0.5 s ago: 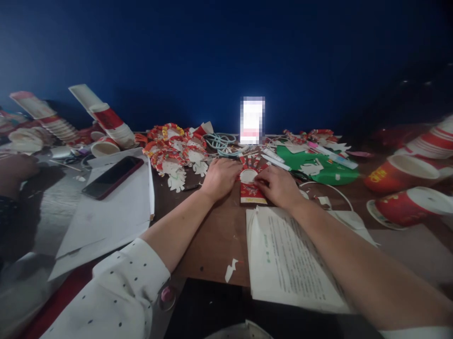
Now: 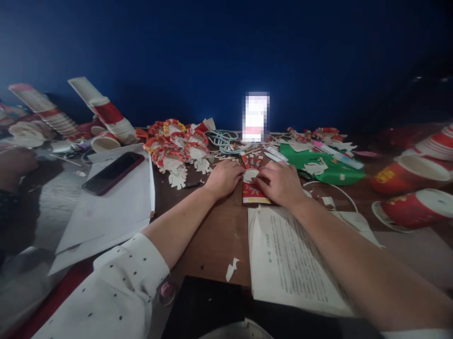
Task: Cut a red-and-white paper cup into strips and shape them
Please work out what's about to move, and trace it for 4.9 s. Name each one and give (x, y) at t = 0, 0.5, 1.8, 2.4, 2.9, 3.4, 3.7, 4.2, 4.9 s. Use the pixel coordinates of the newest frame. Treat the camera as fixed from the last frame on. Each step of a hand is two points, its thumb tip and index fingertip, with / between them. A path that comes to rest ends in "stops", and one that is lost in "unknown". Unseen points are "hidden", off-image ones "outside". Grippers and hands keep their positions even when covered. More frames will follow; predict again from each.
left hand: (242, 175)/(244, 174) (242, 177)/(245, 179) (244, 175)/(250, 176) (250, 183)/(259, 181) (248, 184)/(253, 183) (244, 181)/(246, 182) (244, 183)/(248, 184) (237, 169)/(241, 162) (248, 173)/(248, 174)
right hand: (254, 179)/(257, 178) (251, 180)/(252, 179) (271, 163)/(266, 160) (279, 169)/(266, 159) (260, 179)/(250, 167) (257, 179)/(249, 171) (257, 182)/(250, 172) (267, 165)/(265, 164) (254, 173)/(255, 174)

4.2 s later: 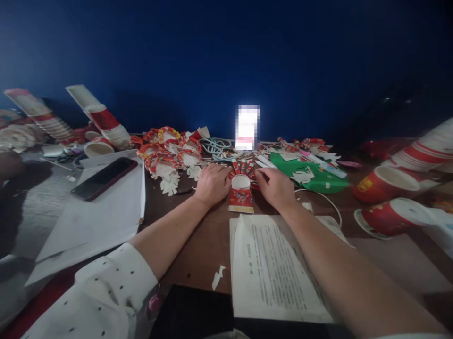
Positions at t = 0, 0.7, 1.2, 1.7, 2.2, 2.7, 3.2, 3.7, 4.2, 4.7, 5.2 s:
red-and-white paper cup cut into strips: (241, 182) (241, 185) (244, 185) (243, 184) (241, 171) (243, 174) (248, 177) (253, 168) (251, 168) (233, 150) (230, 149)
black-handled scissors: (288, 185) (288, 185) (288, 185) (281, 180) (280, 171) (280, 153) (260, 168) (272, 155) (271, 157) (252, 176) (251, 181)
left hand: (228, 176)/(233, 169) (239, 179)/(239, 181) (240, 180)/(239, 182) (238, 176)/(238, 177) (234, 163)/(234, 161) (240, 169)/(242, 166) (246, 174)/(249, 172) (237, 162)/(240, 172) (241, 166)/(240, 169) (228, 160)/(226, 153) (220, 155)/(216, 153)
right hand: (257, 173)/(255, 172) (245, 180)/(246, 181) (246, 178)/(247, 180) (285, 184)/(284, 182) (280, 178)/(283, 168) (271, 162)/(272, 150) (258, 173)/(257, 162) (272, 165)/(271, 156) (266, 167)/(270, 156) (249, 178)/(249, 167) (250, 186)/(247, 182)

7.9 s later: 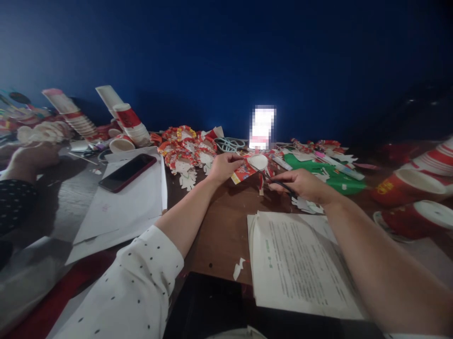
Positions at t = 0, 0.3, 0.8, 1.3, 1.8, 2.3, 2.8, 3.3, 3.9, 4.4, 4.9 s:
red-and-white paper cup cut into strips: (258, 163) (258, 161) (258, 159) (265, 160) (263, 158) (265, 158) (264, 156) (267, 160) (269, 167) (268, 169) (276, 157)
black-handled scissors: (275, 182) (274, 179) (275, 176) (273, 176) (273, 173) (271, 171) (270, 171) (270, 171) (297, 157) (293, 160) (303, 152)
red paper cup wall piece: hidden hidden hidden hidden hidden hidden hidden hidden (256, 179) (259, 202) (259, 202)
left hand: (244, 161)/(243, 160) (243, 160)/(242, 159) (245, 158)/(243, 157) (253, 163)/(249, 162) (253, 162)/(248, 161) (257, 163)/(252, 164) (258, 163)/(254, 165) (260, 167)/(256, 169) (257, 173)/(257, 173) (256, 175)/(257, 176) (268, 162)/(268, 161)
right hand: (270, 186)/(266, 183) (268, 184)/(264, 183) (267, 183)/(264, 182) (269, 184)/(263, 178) (268, 180)/(264, 176) (265, 178)/(262, 175) (263, 177)/(261, 177) (264, 176)/(263, 180) (288, 156)/(285, 155) (284, 165)/(290, 156) (296, 162)/(302, 147)

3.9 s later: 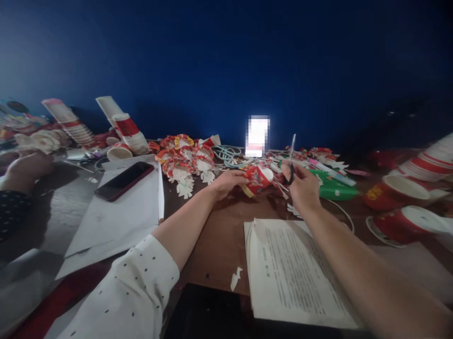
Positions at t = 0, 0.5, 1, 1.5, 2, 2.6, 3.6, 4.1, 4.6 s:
red-and-white paper cup cut into strips: (265, 175) (264, 177) (271, 165) (264, 164) (257, 160) (253, 155) (270, 167) (296, 158) (270, 161)
black-handled scissors: (291, 165) (287, 167) (296, 161) (287, 161) (291, 162) (290, 179) hidden hidden hidden
red paper cup wall piece: (252, 186) (260, 209) stops
left hand: (253, 181)/(253, 180) (253, 182)/(253, 183) (263, 170)/(263, 168) (260, 168)/(260, 169) (254, 163)/(255, 162) (254, 164)/(259, 159) (273, 178)/(285, 168) (259, 163)/(254, 162) (273, 169)/(268, 171)
right hand: (282, 164)/(279, 163) (279, 172)/(285, 163) (290, 170)/(295, 156) (283, 173)/(288, 156) (284, 170)/(293, 156) (291, 182)/(292, 180) (278, 173)/(276, 171) (287, 167)/(289, 169) (270, 171)/(266, 173)

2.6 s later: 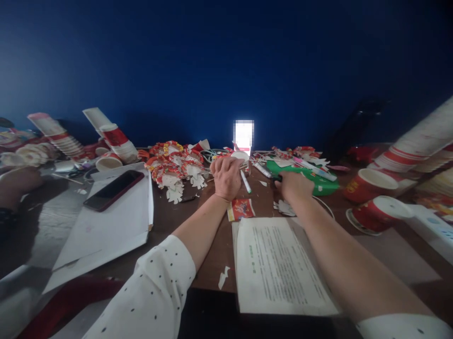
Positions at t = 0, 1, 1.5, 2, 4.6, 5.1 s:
red-and-white paper cup cut into strips: (238, 157) (254, 168) (277, 158) (254, 163) (250, 166) (242, 163)
left hand: (239, 166)/(244, 161) (257, 178)/(267, 168) (245, 165)/(241, 164) (256, 169)/(254, 171) (257, 170)/(256, 172) (246, 166)/(244, 170)
right hand: (277, 181)/(278, 178) (262, 173)/(261, 171) (270, 167)/(273, 169) (254, 172)/(251, 174) unknown

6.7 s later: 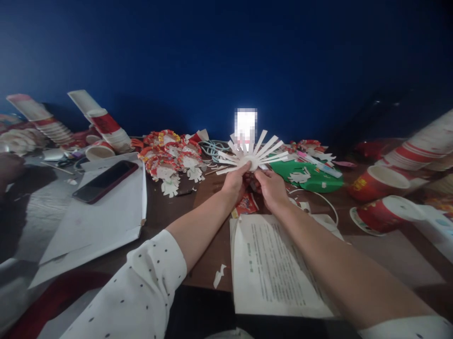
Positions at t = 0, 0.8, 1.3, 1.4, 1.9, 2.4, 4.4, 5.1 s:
right hand: (254, 173)/(255, 178) (258, 170)/(258, 173) (253, 170)/(253, 172) (252, 170)/(254, 173) (254, 172)/(258, 173) (254, 170)/(257, 172) (255, 168)/(254, 168) (254, 169)/(253, 171)

